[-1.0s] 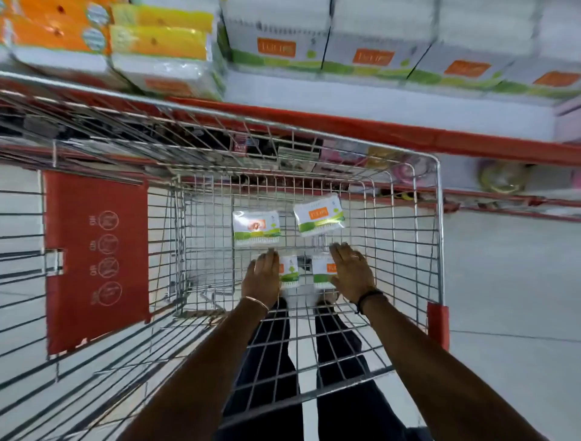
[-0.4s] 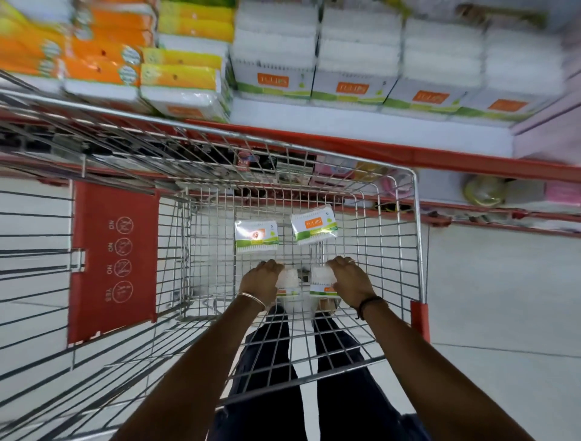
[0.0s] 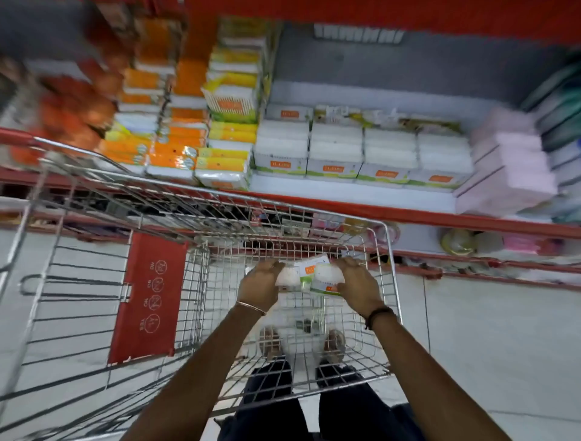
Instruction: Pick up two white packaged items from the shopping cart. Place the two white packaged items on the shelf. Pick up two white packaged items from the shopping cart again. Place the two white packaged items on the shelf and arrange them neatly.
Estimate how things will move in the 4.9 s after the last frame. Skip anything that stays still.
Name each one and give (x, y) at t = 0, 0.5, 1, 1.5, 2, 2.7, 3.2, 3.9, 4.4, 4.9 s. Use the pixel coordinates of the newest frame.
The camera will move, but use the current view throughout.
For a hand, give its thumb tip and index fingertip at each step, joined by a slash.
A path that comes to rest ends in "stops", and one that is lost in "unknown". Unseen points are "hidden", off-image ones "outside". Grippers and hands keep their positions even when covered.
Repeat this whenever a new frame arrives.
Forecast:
white cotton swab pack: (285, 277) (285, 187) (284, 172) (277, 173) stops
white cotton swab pack: (330, 278) (343, 197) (329, 177) stops
white cotton swab pack: (264, 277) (264, 277) (264, 277) (264, 277) (264, 277) (269, 281) (276, 279) (357, 220) (418, 185) (399, 186)
white cotton swab pack: (310, 267) (310, 267) (310, 267) (310, 267) (310, 267) (309, 275) (314, 282) (413, 225) (456, 188) (442, 191)
left hand: (274, 286)/(282, 263) (263, 206)/(277, 172) (264, 185)/(280, 158) (275, 190)/(284, 169) (268, 256)/(273, 246) (265, 289)/(262, 268) (269, 286)/(275, 265) (346, 225)/(358, 191) (402, 193)/(420, 158) (388, 191)/(405, 167)
right hand: (337, 287)/(332, 261) (357, 206)/(351, 174) (341, 187)/(331, 159) (325, 191)/(323, 170) (310, 256)/(310, 243) (312, 286)/(312, 259) (321, 290)/(316, 268) (425, 235)/(418, 199) (470, 198)/(465, 167) (456, 200)/(443, 173)

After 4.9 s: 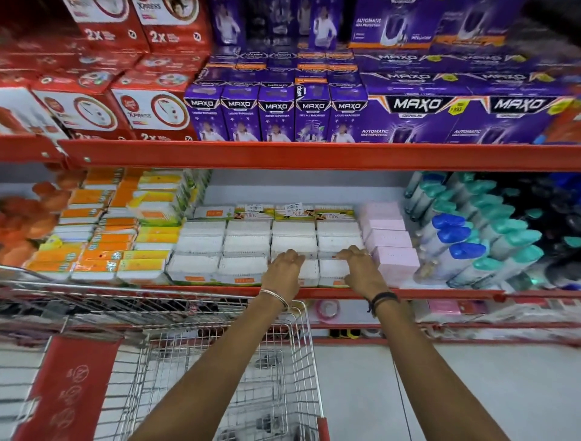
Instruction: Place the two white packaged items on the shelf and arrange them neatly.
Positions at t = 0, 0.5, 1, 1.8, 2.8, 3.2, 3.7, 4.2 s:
left hand: (289, 277)/(302, 254) (296, 272)/(276, 274) (296, 261)/(285, 273) (193, 269)/(186, 288) (186, 251)/(176, 256) (213, 243)/(212, 222) (212, 242)/(213, 220) (282, 256)/(274, 230)
right hand: (350, 278)/(337, 255) (347, 268)/(354, 277) (342, 262)/(341, 269) (256, 275)/(259, 278) (250, 257)/(249, 274) (230, 243)/(248, 219) (233, 239)/(253, 219) (303, 244)/(319, 229)

